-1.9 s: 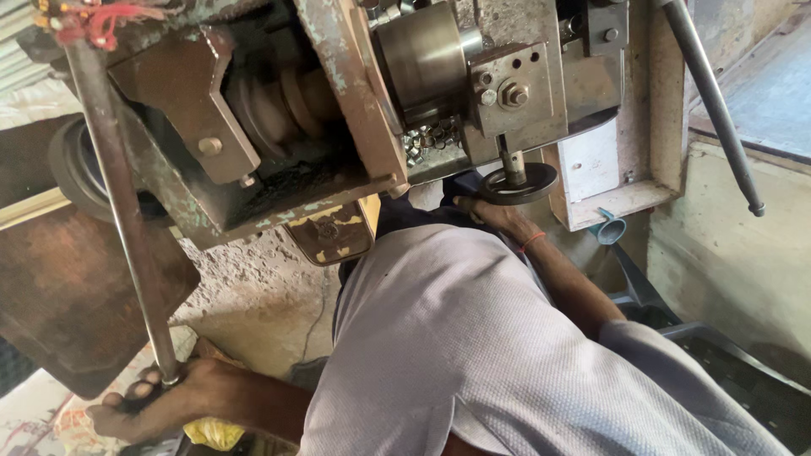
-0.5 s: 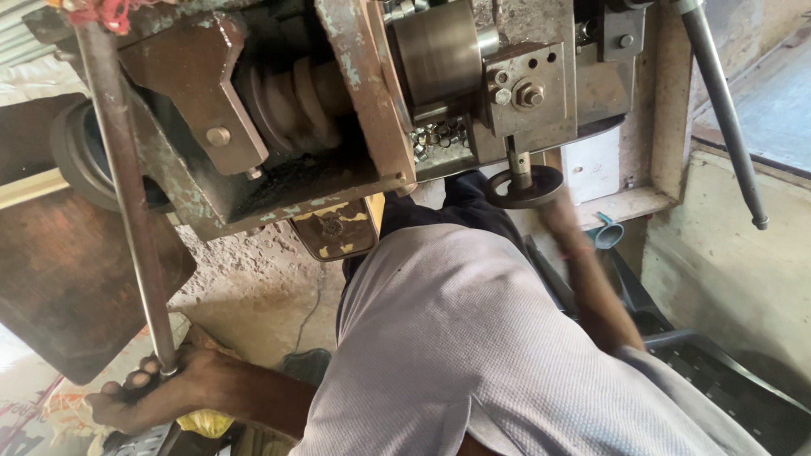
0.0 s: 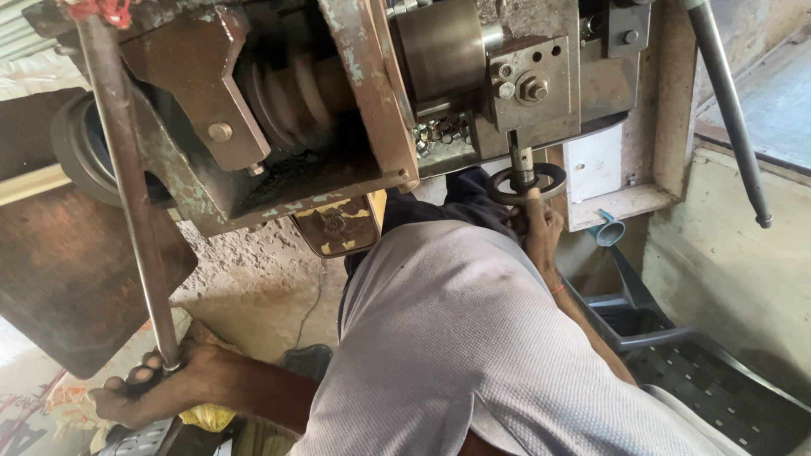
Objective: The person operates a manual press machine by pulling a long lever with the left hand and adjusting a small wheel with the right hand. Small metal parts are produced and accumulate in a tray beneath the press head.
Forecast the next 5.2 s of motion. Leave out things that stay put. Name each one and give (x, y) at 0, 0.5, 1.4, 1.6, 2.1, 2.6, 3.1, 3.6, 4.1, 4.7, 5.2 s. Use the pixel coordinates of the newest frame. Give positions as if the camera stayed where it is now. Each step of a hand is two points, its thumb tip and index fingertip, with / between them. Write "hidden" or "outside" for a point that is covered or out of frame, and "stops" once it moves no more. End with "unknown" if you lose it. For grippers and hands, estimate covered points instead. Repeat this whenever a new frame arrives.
long steel lever with black knob: (132, 196) (134, 196) (138, 200) (140, 209) (156, 206) (160, 199) (135, 202) (135, 200) (142, 200) (147, 211) (143, 203)
left hand: (93, 404)/(117, 384) (97, 397)/(118, 383) (97, 400)/(120, 385) (99, 404)/(128, 389) (101, 392)/(123, 377) (126, 390)/(143, 374) (85, 394)/(108, 377) (80, 400)/(113, 382) (88, 399)/(120, 382) (96, 405)/(126, 385) (91, 394)/(126, 381)
right hand: (535, 191)/(515, 211) (574, 190)/(535, 199) (595, 177)/(557, 204) (564, 178)/(536, 205) (542, 204)/(532, 207) (526, 188)/(526, 178) (531, 187)/(522, 182) (585, 180)/(544, 191) (582, 181)/(548, 205) (510, 221)/(507, 218) (490, 205)/(496, 197)

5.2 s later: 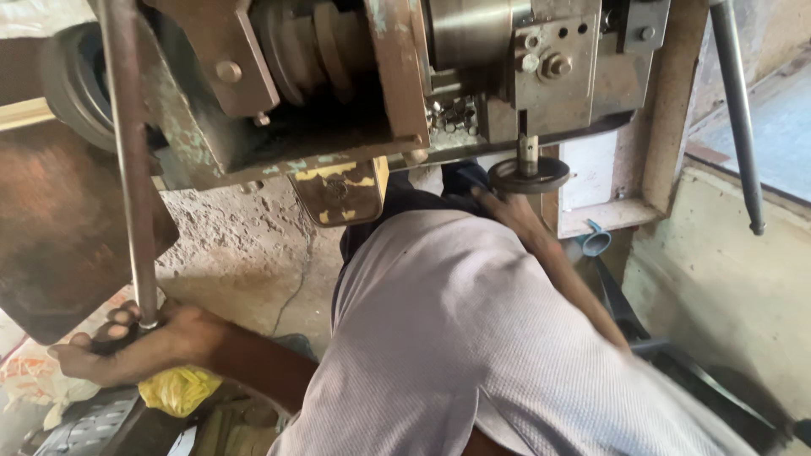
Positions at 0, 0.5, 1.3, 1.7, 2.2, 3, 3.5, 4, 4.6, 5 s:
long steel lever with black knob: (132, 156) (128, 161) (132, 157) (120, 146) (115, 147) (112, 147) (117, 147) (114, 149) (106, 145) (105, 150)
left hand: (60, 353)/(99, 343) (56, 362)/(85, 345) (58, 360)/(94, 347) (55, 353)/(95, 343) (48, 359)/(82, 345) (50, 361)/(81, 343) (46, 361)/(86, 346) (54, 358)/(88, 342) (40, 354)/(74, 343) (40, 360)/(80, 345)
right hand: (489, 194)/(495, 187) (522, 184)/(510, 191) (504, 183)/(502, 192) (504, 202)/(499, 206) (499, 194)/(496, 183) (581, 164)/(537, 182) (482, 189)/(486, 178) (495, 190)/(495, 190) (523, 182)/(517, 170) (569, 170)/(533, 179)

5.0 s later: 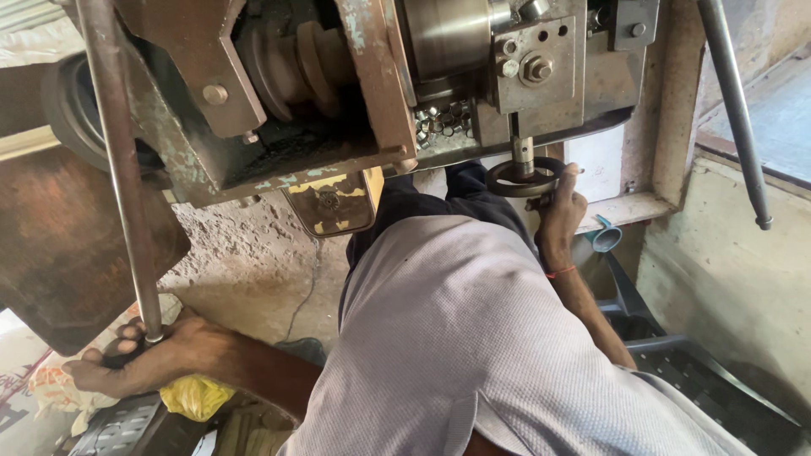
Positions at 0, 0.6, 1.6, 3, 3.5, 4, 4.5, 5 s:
right hand: (578, 172)/(542, 181) (528, 183)/(517, 201) (511, 196)/(516, 177) (553, 184)/(542, 192) (517, 177)/(515, 178) (496, 195)/(498, 203) (591, 160)/(546, 184) (504, 177)/(502, 174)

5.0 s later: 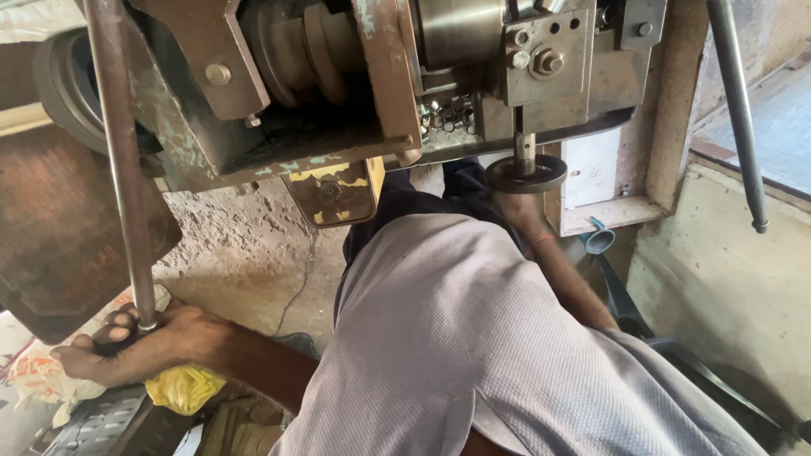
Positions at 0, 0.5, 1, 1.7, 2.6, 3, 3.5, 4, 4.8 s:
long steel lever with black knob: (122, 158) (143, 166) (136, 163) (132, 163) (150, 170) (139, 163) stops
left hand: (60, 361)/(101, 347) (81, 359)/(117, 346) (67, 361)/(102, 348) (67, 363)/(107, 347) (90, 360)/(117, 346) (72, 357)/(103, 344) (65, 358)/(101, 344) (69, 358)/(108, 346) (83, 358)/(118, 343)
right hand: (502, 177)/(499, 174) (519, 183)/(517, 177) (526, 183)/(521, 177) (595, 167)/(551, 188) (511, 180)/(501, 176) (525, 197)/(522, 182) (574, 175)/(539, 192) (558, 178)/(533, 189) (519, 178)/(507, 168)

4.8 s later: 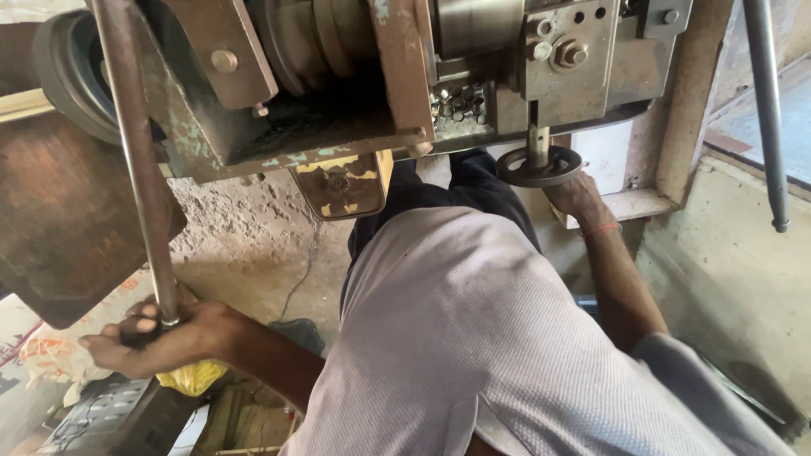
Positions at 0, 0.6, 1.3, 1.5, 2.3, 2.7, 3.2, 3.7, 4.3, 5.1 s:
left hand: (85, 345)/(120, 331) (58, 347)/(102, 332) (66, 343)/(104, 329) (67, 341)/(104, 333) (65, 342)/(105, 334) (64, 343)/(104, 334) (67, 347)/(102, 335) (70, 344)/(110, 336) (96, 346)/(117, 331) (64, 346)/(111, 335)
right hand: (528, 170)/(516, 160) (511, 181)/(510, 179) (550, 175)/(537, 192) (507, 171)/(510, 169) (523, 193)/(522, 176) (514, 181)/(512, 180) (603, 159)/(557, 179) (517, 168)/(514, 170) (529, 173)/(524, 165) (595, 169)/(555, 174)

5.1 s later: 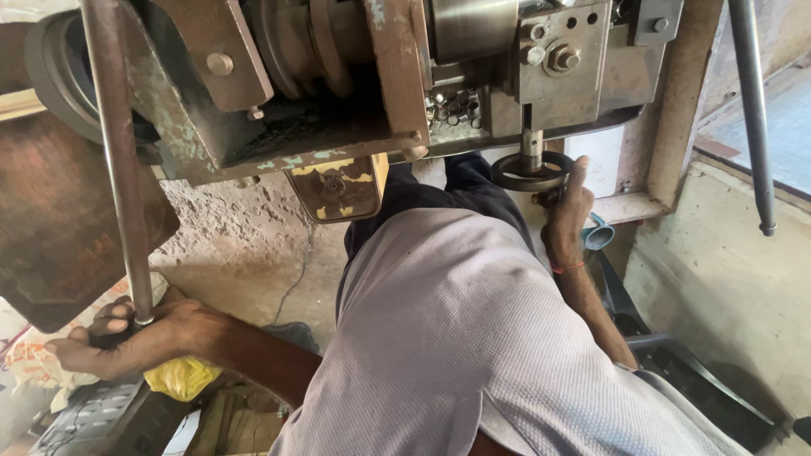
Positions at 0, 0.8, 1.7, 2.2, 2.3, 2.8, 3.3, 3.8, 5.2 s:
left hand: (54, 351)/(103, 339) (60, 347)/(92, 334) (56, 343)/(90, 336) (57, 349)/(90, 334) (63, 347)/(91, 334) (58, 347)/(91, 336) (78, 351)/(107, 339) (58, 348)/(98, 340) (61, 350)/(97, 336)
right hand: (588, 170)/(548, 175) (524, 169)/(513, 164) (540, 180)/(534, 173) (596, 163)/(550, 180) (596, 161)/(546, 177) (493, 179)/(496, 179) (512, 188)/(504, 183) (537, 182)/(528, 176) (554, 178)/(545, 183)

